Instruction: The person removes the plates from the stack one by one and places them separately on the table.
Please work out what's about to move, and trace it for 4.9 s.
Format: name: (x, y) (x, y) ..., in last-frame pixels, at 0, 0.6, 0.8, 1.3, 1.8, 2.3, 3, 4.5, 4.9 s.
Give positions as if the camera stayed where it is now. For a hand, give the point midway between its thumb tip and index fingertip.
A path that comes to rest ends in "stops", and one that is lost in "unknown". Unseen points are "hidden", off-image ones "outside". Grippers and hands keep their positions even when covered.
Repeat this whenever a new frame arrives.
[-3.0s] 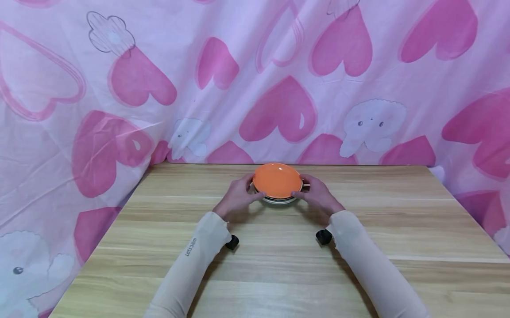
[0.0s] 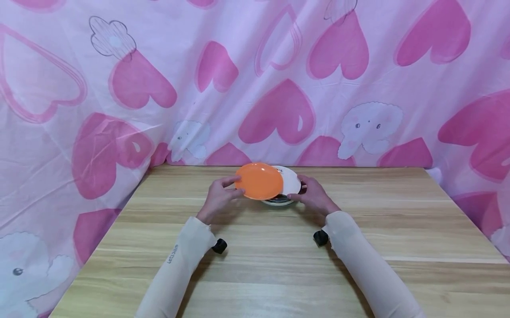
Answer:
orange plate: (259, 181) (252, 184) (248, 185) (234, 184) (227, 185) stops
left hand: (243, 185) (235, 187) (230, 189) (216, 190) (208, 193) (209, 193) (211, 191) (203, 185) (209, 182)

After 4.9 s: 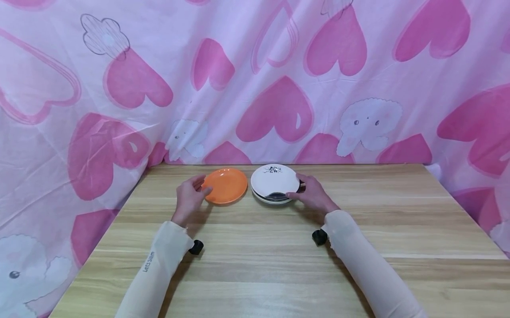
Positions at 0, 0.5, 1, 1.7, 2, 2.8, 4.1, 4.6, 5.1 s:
left hand: (207, 181) (218, 183) (231, 184) (245, 186) (252, 188) (258, 191) stops

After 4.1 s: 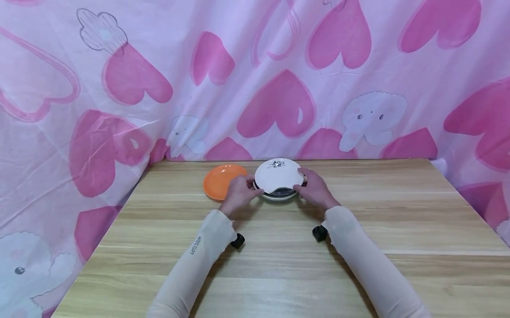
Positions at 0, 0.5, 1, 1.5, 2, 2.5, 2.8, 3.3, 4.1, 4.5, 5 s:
white plate with black ink design: (279, 176) (279, 175) (281, 175) (283, 176) (286, 177) (292, 176) (299, 174) (315, 174) (337, 181) (335, 184) (333, 184)
right hand: (299, 177) (300, 176) (301, 176) (303, 177) (308, 177) (315, 176) (322, 174) (338, 175) (361, 184) (359, 185) (356, 187)

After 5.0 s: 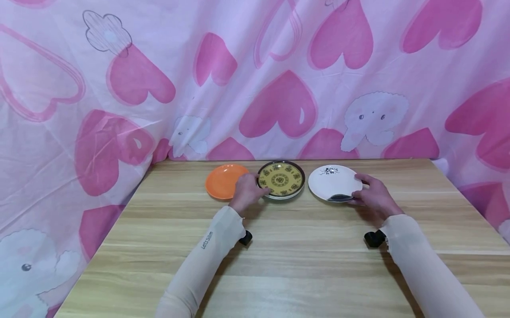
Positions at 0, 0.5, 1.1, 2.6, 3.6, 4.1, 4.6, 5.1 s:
right hand: (357, 186) (357, 186) (356, 187) (336, 175) (302, 182) stops

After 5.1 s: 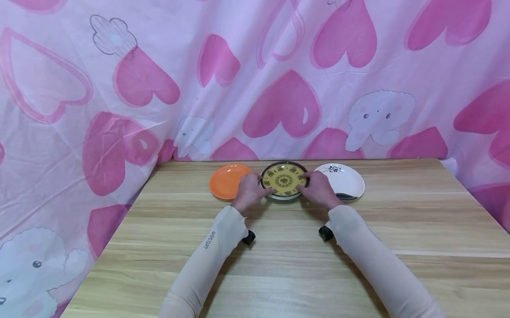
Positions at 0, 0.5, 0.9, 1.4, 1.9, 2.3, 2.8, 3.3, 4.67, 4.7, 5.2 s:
yellow patterned plate with dark rim: (284, 179) (286, 179) (286, 179) (288, 179) (288, 178) (290, 178) (294, 179) (298, 182) (320, 201) (321, 200) (325, 208)
right hand: (301, 182) (303, 180) (304, 180) (307, 179) (309, 179) (311, 178) (315, 179) (319, 181) (344, 199) (344, 199) (348, 204)

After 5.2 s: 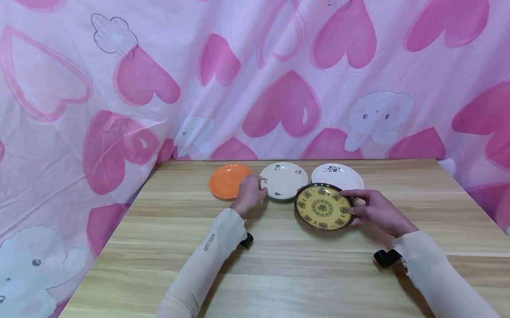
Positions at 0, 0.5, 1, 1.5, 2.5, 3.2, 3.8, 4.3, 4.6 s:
yellow patterned plate with dark rim: (324, 208) (328, 219) (336, 224) (341, 226) (350, 230) stops
right hand: (347, 203) (351, 212) (357, 216) (361, 218) (371, 222) (373, 225) (372, 224) (374, 212) (368, 199)

